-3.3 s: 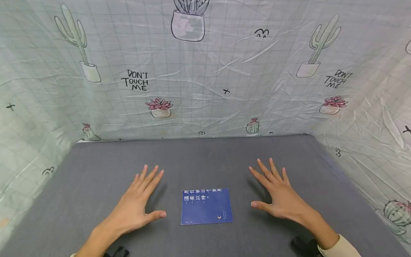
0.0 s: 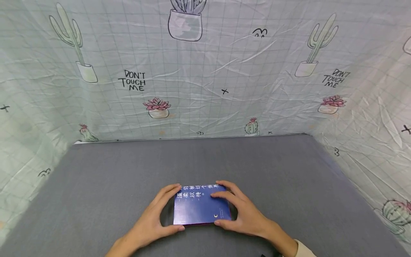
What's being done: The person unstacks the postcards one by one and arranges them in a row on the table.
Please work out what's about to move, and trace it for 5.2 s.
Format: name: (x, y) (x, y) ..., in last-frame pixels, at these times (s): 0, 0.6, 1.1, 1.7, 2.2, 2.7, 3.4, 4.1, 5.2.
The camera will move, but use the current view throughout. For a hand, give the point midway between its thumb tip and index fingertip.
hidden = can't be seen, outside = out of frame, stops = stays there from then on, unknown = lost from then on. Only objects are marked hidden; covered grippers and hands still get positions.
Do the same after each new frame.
blue postcard: (202, 204) (185, 195) (167, 183) (147, 169) (138, 164) (134, 162) stops
left hand: (181, 208) (163, 199) (147, 187) (134, 171) (125, 164) (123, 161) (123, 162) stops
right hand: (211, 210) (203, 203) (186, 189) (164, 174) (154, 168) (148, 166) (145, 166) stops

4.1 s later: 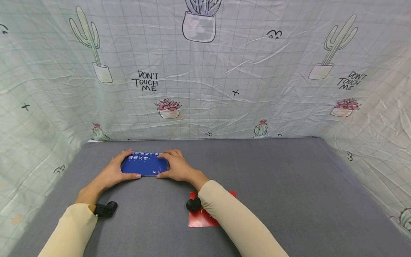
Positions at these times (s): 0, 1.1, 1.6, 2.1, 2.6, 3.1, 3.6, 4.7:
left hand: (134, 163) (134, 164) (139, 163) (160, 170) (178, 189) (191, 206) (195, 210) unknown
right hand: (155, 167) (155, 167) (155, 159) (165, 162) (185, 182) (209, 200) (222, 212) (227, 213)

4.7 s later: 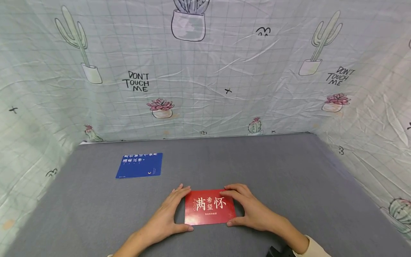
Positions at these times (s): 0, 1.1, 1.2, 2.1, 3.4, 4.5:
red postcard with large characters: (210, 207) (209, 206) (209, 205) (205, 192) (192, 166) (185, 162)
right hand: (222, 210) (221, 208) (221, 208) (220, 196) (206, 170) (197, 164)

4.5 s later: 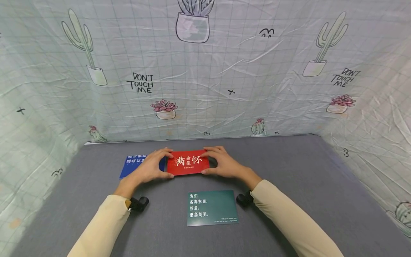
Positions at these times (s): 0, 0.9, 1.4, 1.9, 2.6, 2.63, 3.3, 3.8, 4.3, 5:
left hand: (172, 167) (170, 168) (171, 168) (170, 167) (170, 166) (170, 166) (170, 166) (171, 165) (179, 178) (194, 204)
right hand: (200, 165) (198, 166) (198, 165) (198, 165) (198, 165) (198, 165) (198, 164) (201, 163) (207, 175) (218, 202)

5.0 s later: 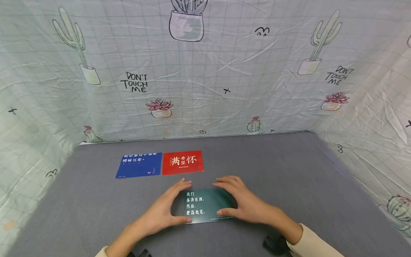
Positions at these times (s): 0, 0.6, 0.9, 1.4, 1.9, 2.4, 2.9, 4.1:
dark green postcard: (209, 206) (209, 206) (209, 206) (208, 206) (209, 205) (209, 205) (209, 204) (216, 182)
right hand: (214, 200) (218, 206) (218, 206) (218, 207) (218, 208) (218, 206) (218, 206) (229, 189)

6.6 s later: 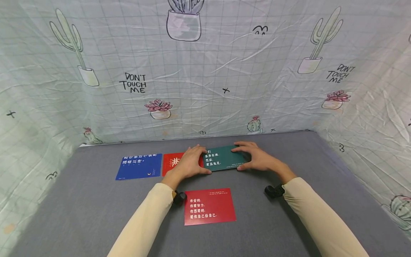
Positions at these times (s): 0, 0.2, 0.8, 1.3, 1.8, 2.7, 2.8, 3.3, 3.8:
left hand: (208, 162) (208, 162) (207, 162) (207, 162) (207, 162) (207, 162) (207, 162) (200, 166) (195, 184)

